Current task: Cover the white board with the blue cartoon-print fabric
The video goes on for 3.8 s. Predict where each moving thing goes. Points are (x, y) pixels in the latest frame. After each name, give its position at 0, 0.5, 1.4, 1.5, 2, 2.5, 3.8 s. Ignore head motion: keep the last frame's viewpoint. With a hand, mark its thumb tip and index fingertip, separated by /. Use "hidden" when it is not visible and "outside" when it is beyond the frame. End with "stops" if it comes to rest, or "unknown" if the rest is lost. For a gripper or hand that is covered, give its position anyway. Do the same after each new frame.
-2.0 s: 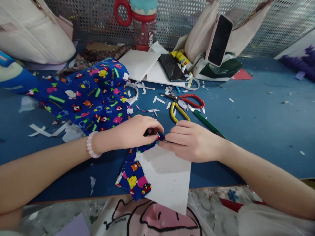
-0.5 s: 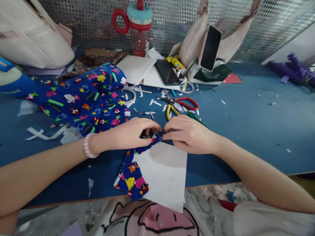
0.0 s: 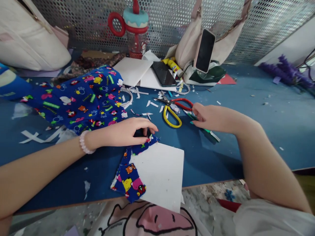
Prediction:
green craft knife: (203, 128) (204, 127) (169, 136) (168, 136) (167, 137) (197, 121) (198, 120)
left hand: (147, 138)/(156, 134) (145, 138)/(154, 134) (145, 137)/(154, 136) (146, 138)/(153, 138) (146, 138)/(149, 144) stops
right hand: (194, 122)/(198, 118) (201, 121)/(206, 123) (180, 132)/(174, 135) (180, 132)/(174, 135) (180, 132)/(175, 135) (168, 135)/(174, 144) (167, 136)/(171, 142)

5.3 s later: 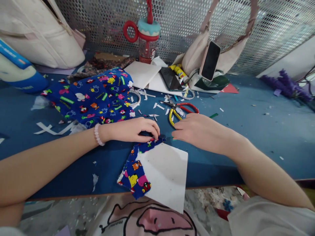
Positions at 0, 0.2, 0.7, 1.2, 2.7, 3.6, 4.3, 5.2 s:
green craft knife: (211, 117) (207, 116) (202, 118) (204, 118) (205, 121) (163, 137) stops
left hand: (153, 139)/(156, 144) (154, 139)/(157, 144) (154, 140)/(156, 144) (154, 140)/(157, 144) (153, 139)/(156, 143) (154, 136)/(157, 140) (153, 136)/(157, 141) (156, 131)/(155, 136)
right hand: (177, 135)/(182, 140) (175, 134)/(181, 139) (168, 137)/(173, 141) (171, 135)/(176, 140) (172, 137)/(175, 142) (167, 135)/(172, 137) (169, 135)/(176, 140) (170, 136)/(177, 140)

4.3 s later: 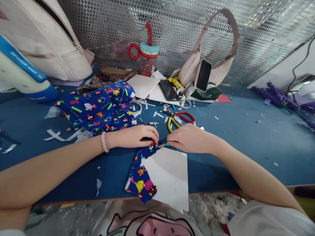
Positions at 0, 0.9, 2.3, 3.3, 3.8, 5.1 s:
white square board: (162, 175) (162, 173) (165, 169) (166, 172) (168, 160) (167, 99)
small blue cartoon-print fabric piece: (140, 173) (141, 172) (145, 170) (146, 173) (148, 163) hidden
green craft knife: (163, 146) (164, 145) (164, 141) (162, 125) stops
left hand: (154, 143)/(157, 147) (156, 137)/(156, 142) (153, 138)/(154, 140) (146, 155)/(144, 146) (157, 144)/(154, 139) (165, 122)/(164, 108)
right hand: (169, 141)/(175, 146) (169, 142)/(176, 147) (169, 139)/(172, 143) (162, 143)/(161, 145) (166, 130)/(167, 131) (184, 125)/(177, 128)

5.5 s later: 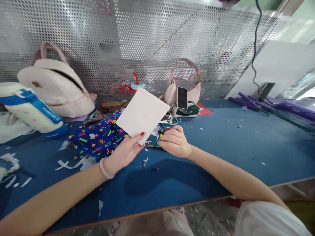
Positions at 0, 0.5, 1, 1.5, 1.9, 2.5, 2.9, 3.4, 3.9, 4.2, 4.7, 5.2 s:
white square board: (143, 115) (120, 121) (120, 122) (118, 118) (118, 119) (118, 119) (111, 118) (93, 112) (101, 120) (101, 121) (104, 121) (99, 111)
red and yellow scissors: (162, 132) (166, 136) (164, 135) (162, 125) (159, 125) (160, 126) (164, 128) (143, 153) (128, 157) (129, 157) (130, 156) (134, 154)
left hand: (145, 133)/(142, 123) (129, 139)/(125, 129) (129, 140)/(124, 126) (127, 138)/(123, 125) (127, 139)/(122, 124) (127, 138)/(121, 124) (124, 137)/(119, 125) (118, 132)/(113, 126) (119, 138)/(117, 127) (119, 139)/(119, 131) (120, 139)/(120, 131) (115, 134)/(111, 134)
right hand: (160, 141)/(157, 143) (170, 138)/(167, 135) (170, 141)/(170, 140) (167, 131)/(166, 132) (165, 132)/(163, 132) (164, 132)/(161, 130) (162, 131)/(167, 125) (138, 148)/(143, 149) (120, 153)/(129, 154) (122, 153)/(129, 155) (122, 151)/(130, 155) (126, 148)/(133, 151)

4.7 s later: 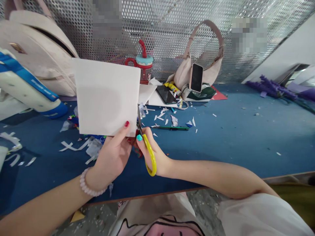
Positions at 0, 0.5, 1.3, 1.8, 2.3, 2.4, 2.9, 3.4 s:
white square board: (108, 99) (101, 84) (66, 61) (78, 67) (79, 73) (97, 85) (105, 96) (105, 100)
left hand: (128, 121)/(127, 112) (122, 116)/(118, 115) (105, 103)/(98, 106) (111, 105)/(104, 107) (113, 108)/(108, 107) (120, 114)/(116, 112) (127, 120)/(125, 112) (129, 122)/(126, 115)

